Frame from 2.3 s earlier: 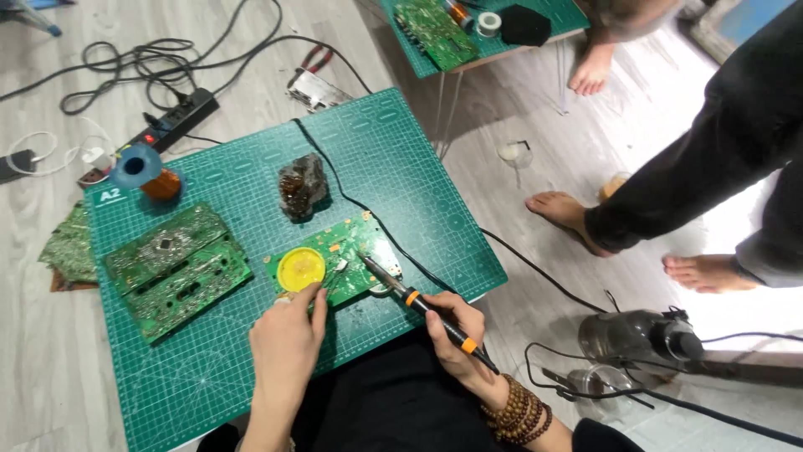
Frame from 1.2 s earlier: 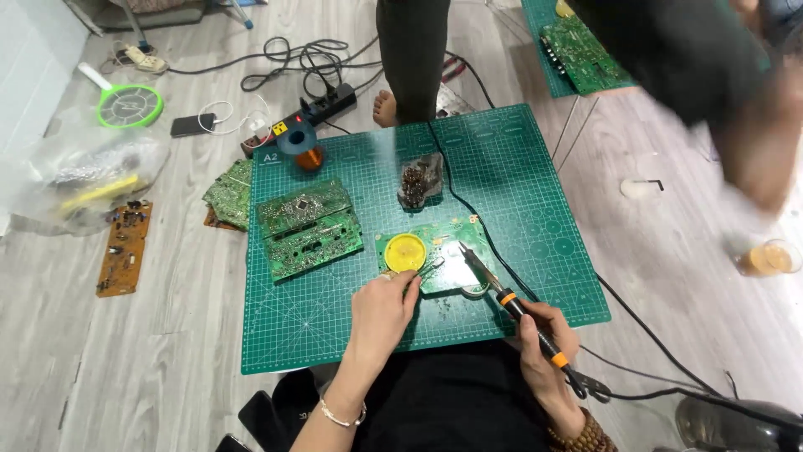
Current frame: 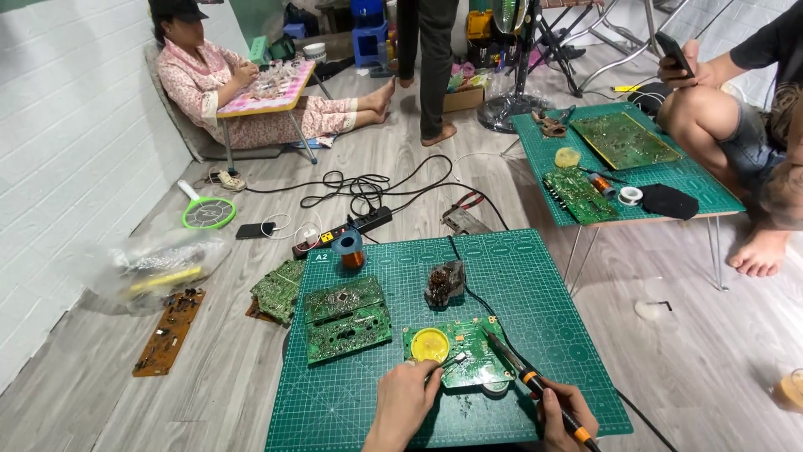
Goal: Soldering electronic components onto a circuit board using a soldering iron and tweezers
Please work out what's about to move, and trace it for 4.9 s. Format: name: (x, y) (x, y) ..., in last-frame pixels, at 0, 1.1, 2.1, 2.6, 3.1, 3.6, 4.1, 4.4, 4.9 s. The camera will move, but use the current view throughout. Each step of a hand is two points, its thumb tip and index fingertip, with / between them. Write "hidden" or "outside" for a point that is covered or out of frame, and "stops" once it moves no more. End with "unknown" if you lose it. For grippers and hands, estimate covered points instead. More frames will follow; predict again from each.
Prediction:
black and orange soldering iron: (534, 382) (530, 365) (538, 382) (536, 401) (531, 410) (528, 411) (528, 411) (530, 411) (532, 415)
left hand: (437, 373)/(434, 370) (435, 361)/(434, 356) (441, 363)/(436, 355) (440, 357)/(438, 360) (440, 355)/(439, 357) (440, 358)/(439, 359) (440, 358)/(439, 359) (440, 358)/(439, 360) (441, 368)/(438, 365)
right hand: (547, 394)/(543, 386) (548, 376)/(546, 371) (551, 391)/(548, 382) (547, 403)/(539, 397) (536, 415)/(533, 405) (536, 416)/(532, 408) (533, 416)/(530, 410) (537, 416)/(533, 410) (539, 421)/(533, 412)

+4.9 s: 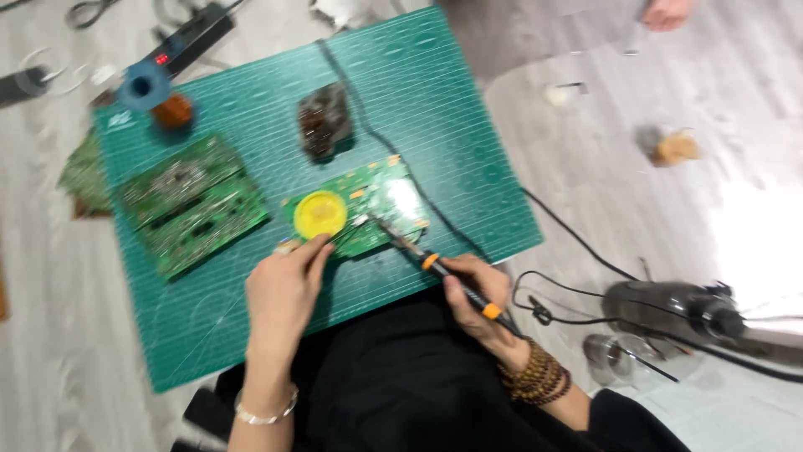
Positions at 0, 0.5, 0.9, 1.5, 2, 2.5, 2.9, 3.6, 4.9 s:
black and orange soldering iron: (442, 270) (451, 269) (446, 272) (442, 277) (442, 277) (443, 276) (443, 276) (452, 267) (460, 259)
right hand: (448, 276)/(443, 265) (459, 275)/(451, 261) (454, 274)/(449, 266) (449, 280)/(446, 270) (448, 280)/(446, 269) (449, 279)/(446, 268) (449, 278)/(447, 269) (464, 269)/(458, 261) (475, 260)/(466, 251)

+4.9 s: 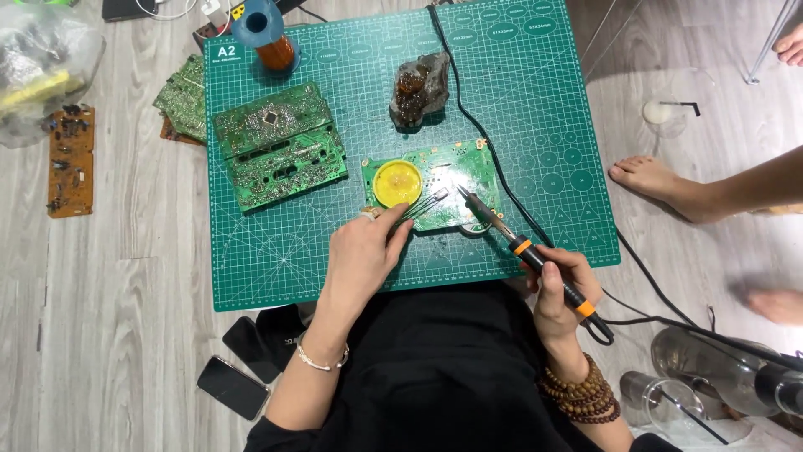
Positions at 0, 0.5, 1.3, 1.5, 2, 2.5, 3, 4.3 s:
black and orange soldering iron: (531, 256) (529, 251) (530, 242) stops
metal tweezers: (419, 207) (418, 205) (413, 209) (414, 222) (429, 227) (428, 221) (418, 224) (411, 214)
small electronic component: (440, 195) (438, 192) (453, 217) (453, 217) (454, 215) (451, 208) (436, 204) (434, 205)
left hand: (409, 222)/(407, 209) (413, 219)/(405, 214) (403, 214)/(397, 226) (408, 233)/(401, 235) (419, 238)/(413, 235) (421, 229)/(414, 230) (410, 227)/(404, 224) (397, 216)/(396, 224)
right hand: (549, 260)/(538, 250) (549, 255)/(537, 245) (548, 246)/(535, 237) (555, 245)/(538, 236) stops

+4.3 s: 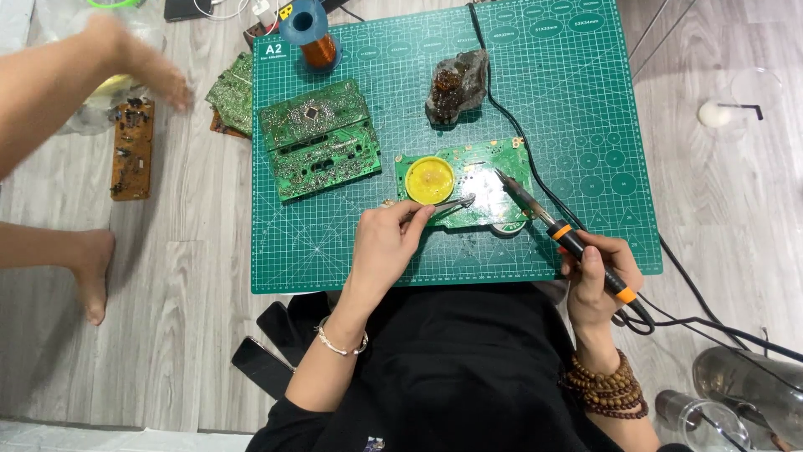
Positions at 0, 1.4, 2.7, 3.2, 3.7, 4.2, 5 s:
black and orange soldering iron: (572, 242) (563, 246) (551, 251) (550, 250) (547, 254) (537, 269) (532, 271)
left hand: (429, 210)/(428, 219) (428, 226)/(426, 217) stops
right hand: (591, 243)/(580, 233) (582, 250)/(572, 240) (565, 258)/(559, 246) (568, 254)/(559, 242) (553, 260)/(553, 243) (544, 281)/(544, 262) (535, 283)/(535, 267)

